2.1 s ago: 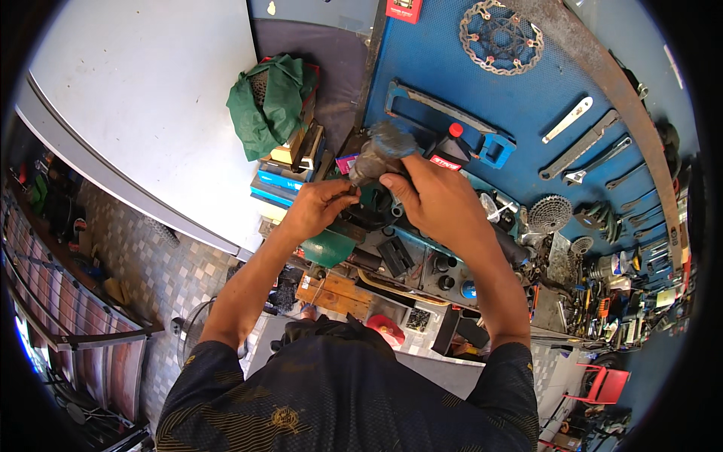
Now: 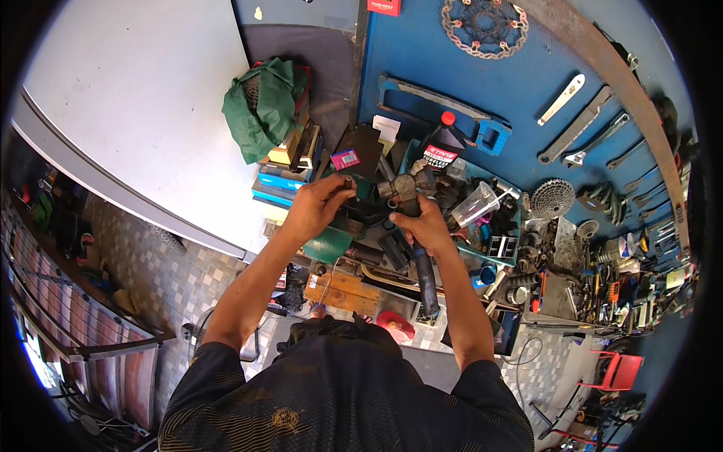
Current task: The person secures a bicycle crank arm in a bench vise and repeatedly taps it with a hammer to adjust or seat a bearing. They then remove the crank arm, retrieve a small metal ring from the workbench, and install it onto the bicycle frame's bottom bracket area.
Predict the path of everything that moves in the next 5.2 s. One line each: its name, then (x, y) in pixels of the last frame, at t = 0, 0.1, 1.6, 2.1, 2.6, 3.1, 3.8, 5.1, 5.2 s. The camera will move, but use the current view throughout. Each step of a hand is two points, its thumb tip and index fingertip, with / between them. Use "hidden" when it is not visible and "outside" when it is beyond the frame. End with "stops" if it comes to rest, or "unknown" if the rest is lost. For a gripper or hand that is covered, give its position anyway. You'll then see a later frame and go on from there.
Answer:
ball-peen hammer with dark handle: (408, 194) (408, 195) (407, 181) (434, 62) (415, 150) (407, 193) (402, 192) (406, 188) (416, 177)
left hand: (349, 194)/(349, 187) (350, 192)/(350, 186) (352, 191)/(349, 182) (353, 192)/(351, 181) (353, 192)/(350, 182) (342, 179)/(343, 175) (348, 189)/(349, 183) stops
right hand: (392, 217)/(395, 201) (391, 215)/(395, 199) (393, 196)/(401, 182) (419, 107)/(434, 90) (398, 174)/(413, 153) (387, 212)/(395, 199) (387, 210)/(394, 198) (394, 201)/(403, 193) (402, 190)/(410, 181)

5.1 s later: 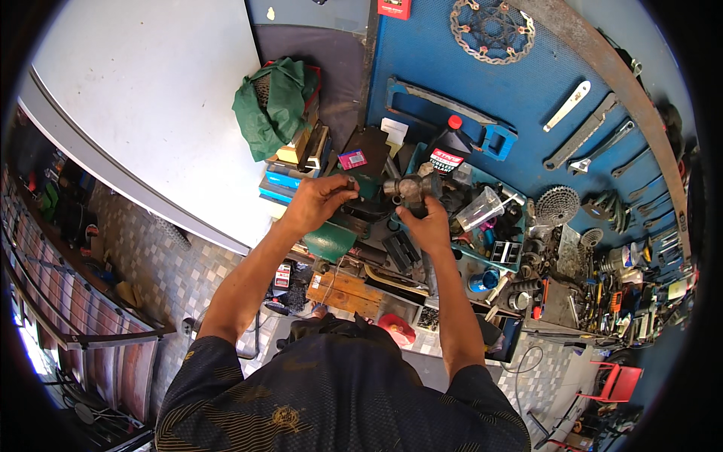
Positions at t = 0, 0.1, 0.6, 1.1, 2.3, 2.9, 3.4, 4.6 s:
ball-peen hammer with dark handle: (411, 194) (421, 183) (402, 121) (372, 157) (375, 156) (399, 194) (463, 217) (510, 259)
small steel punch: (350, 186) (351, 187) (351, 186) (351, 189) (350, 190) (342, 184) (313, 181) (361, 232)
black forked bicycle linkage arm: (368, 209) (368, 209) (368, 209) (368, 209) (368, 209) (370, 210) (415, 225) (434, 261)
left hand: (351, 197)/(353, 189) (351, 197)/(353, 189) (353, 195)/(353, 187) (353, 197)/(353, 189) (352, 200)/(352, 190) (347, 185)/(348, 181) (321, 182)/(329, 178) (396, 250)/(399, 237)
right hand: (399, 206)/(408, 198) (407, 195)/(416, 187) (404, 150)/(416, 116) (380, 174)/(393, 162) (378, 182)/(398, 170) (384, 218)/(389, 202) (439, 233)/(444, 223) (459, 268)/(472, 249)

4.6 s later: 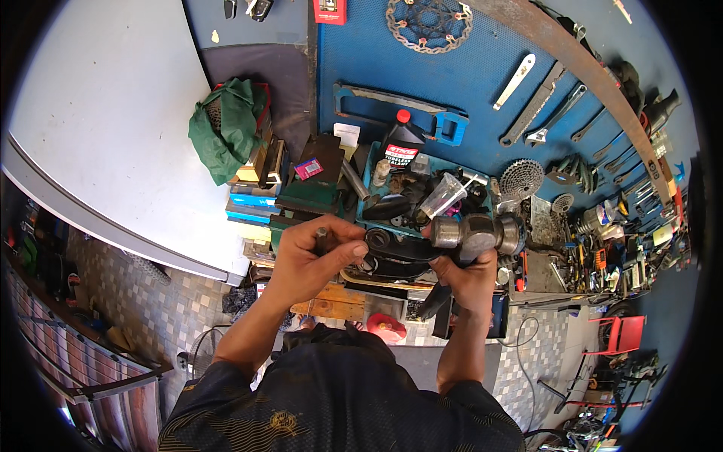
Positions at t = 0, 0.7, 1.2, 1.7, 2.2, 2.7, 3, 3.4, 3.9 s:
ball-peen hammer with dark handle: (476, 238) (449, 223) (438, 223) (437, 221) (444, 219) (431, 222) (426, 231) (407, 233) (395, 230)
small steel punch: (322, 237) (318, 217) (305, 214) (302, 211) (303, 213) (301, 211) (301, 216) (305, 218) (265, 192)
black forked bicycle linkage arm: (398, 253) (388, 243) (377, 241) (373, 237) (374, 237) (370, 234) (369, 234) (363, 233) (360, 236)
left hand: (359, 249)/(360, 236) (354, 228)/(354, 213) (342, 223)/(345, 207) (336, 219)/(340, 203) (335, 218)/(339, 204) (332, 219)/(339, 200) (333, 226)/(341, 200) (333, 223)/(337, 202) (275, 200)/(282, 181)
right hand: (427, 256)/(436, 236) (414, 244)/(416, 232) (403, 241)/(410, 232) (400, 241)/(409, 232) (402, 237)/(416, 227) (394, 250)/(411, 229) (395, 252)/(410, 225) (384, 254)/(396, 227) (375, 245)/(383, 236)

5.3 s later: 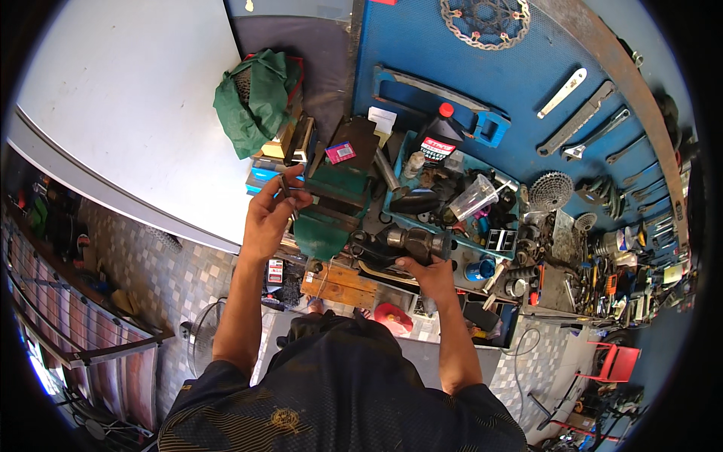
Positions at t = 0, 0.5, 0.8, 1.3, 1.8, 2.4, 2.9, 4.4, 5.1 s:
ball-peen hammer with dark handle: (419, 245) (413, 238) (405, 235) (405, 240) (402, 243) (399, 238) (398, 237) (417, 136) (408, 233)
small steel punch: (286, 191) (286, 192) (293, 195) (332, 212) (344, 210) (346, 210) (347, 210) (348, 215) (352, 223)
black forked bicycle linkage arm: (376, 251) (370, 239) (365, 239) (364, 241) (364, 245) (362, 242) (362, 243) (370, 246) (370, 246)
left hand: (292, 202)/(299, 168) (292, 203)/(299, 171) (300, 204)/(301, 172) (333, 215)/(336, 191) (344, 222)/(350, 203) (345, 220)/(350, 204) (346, 219)/(349, 205) (350, 228)/(351, 215) (351, 232)/(354, 217)
right hand: (397, 260)/(405, 243) (394, 251)/(402, 231) (386, 251)/(395, 229) (385, 254)/(394, 233) (381, 259)/(393, 235) (383, 256)/(395, 234) (381, 255)/(392, 232) (420, 191)/(429, 159) (384, 257)/(401, 230)

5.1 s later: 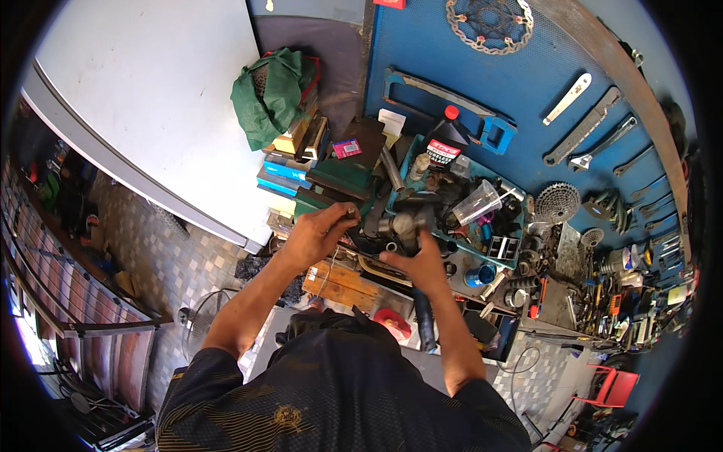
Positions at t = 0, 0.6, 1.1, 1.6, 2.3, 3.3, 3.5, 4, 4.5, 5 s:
ball-peen hammer with dark handle: (407, 231) (400, 245) (418, 248) (442, 255) (448, 250) (470, 298) (472, 300) (461, 283) (429, 265) (420, 257)
small steel punch: (351, 215) (311, 191) (309, 223) (339, 230) (335, 259) (309, 310) (304, 311) (293, 294) (320, 239) (320, 241)
black forked bicycle linkage arm: (369, 241) (361, 244) (374, 244) (396, 256) (395, 252) (395, 269) (394, 269) (384, 263) (378, 264) (370, 255)
left hand: (350, 223)/(353, 209) (309, 189)/(312, 183) (328, 227)/(330, 214) (366, 240)/(373, 218) (365, 272)/(376, 248) (347, 292)/(351, 283) (345, 294)/(346, 289) (339, 281)/(334, 278) (346, 248)/(346, 240) (343, 246)/(341, 241)
right hand: (381, 252)/(400, 227) (376, 266)/(382, 254) (392, 269)/(404, 250) (411, 288)/(417, 264) (418, 275)/(418, 256) (415, 292)/(462, 267) (419, 298)/(463, 268) (413, 281)/(448, 255) (404, 289)/(409, 268) (396, 276)/(404, 262)

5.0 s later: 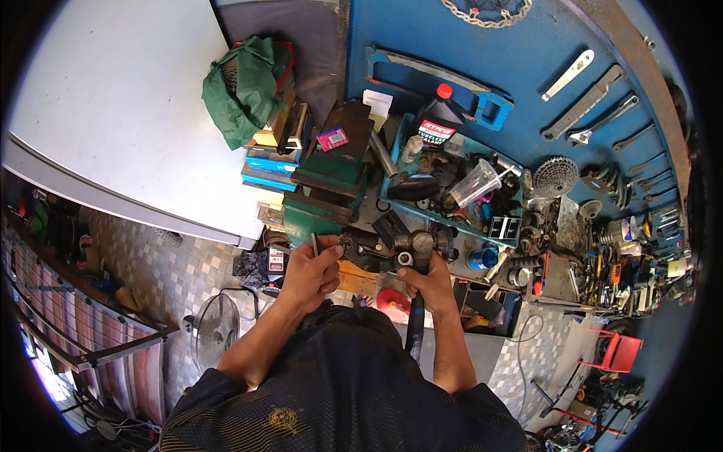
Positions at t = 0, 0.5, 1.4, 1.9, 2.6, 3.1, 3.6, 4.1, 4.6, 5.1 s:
ball-peen hammer with dark handle: (421, 249) (433, 245) (412, 204) (413, 200) (413, 197) (414, 192) (412, 190) (415, 141) (365, 143) (415, 176)
small steel punch: (315, 245) (327, 238) (305, 171) (343, 170) (346, 174) (346, 174) (349, 177) stops
black forked bicycle linkage arm: (369, 253) (380, 248) (366, 205) (364, 200) (364, 203) (365, 200) stops
left hand: (340, 248)/(338, 242) (350, 238)/(349, 233) (312, 173)/(315, 152) (346, 180)/(349, 174) (348, 185)/(349, 176) stops
right hand: (398, 271)/(405, 255) (402, 269)/(410, 253) (387, 220)/(395, 218) (388, 217)/(394, 212) (389, 210)/(396, 208) (391, 203)/(398, 206) (393, 198)/(399, 196) (399, 169)/(419, 156) (366, 162)/(397, 149) (394, 196)/(401, 171)

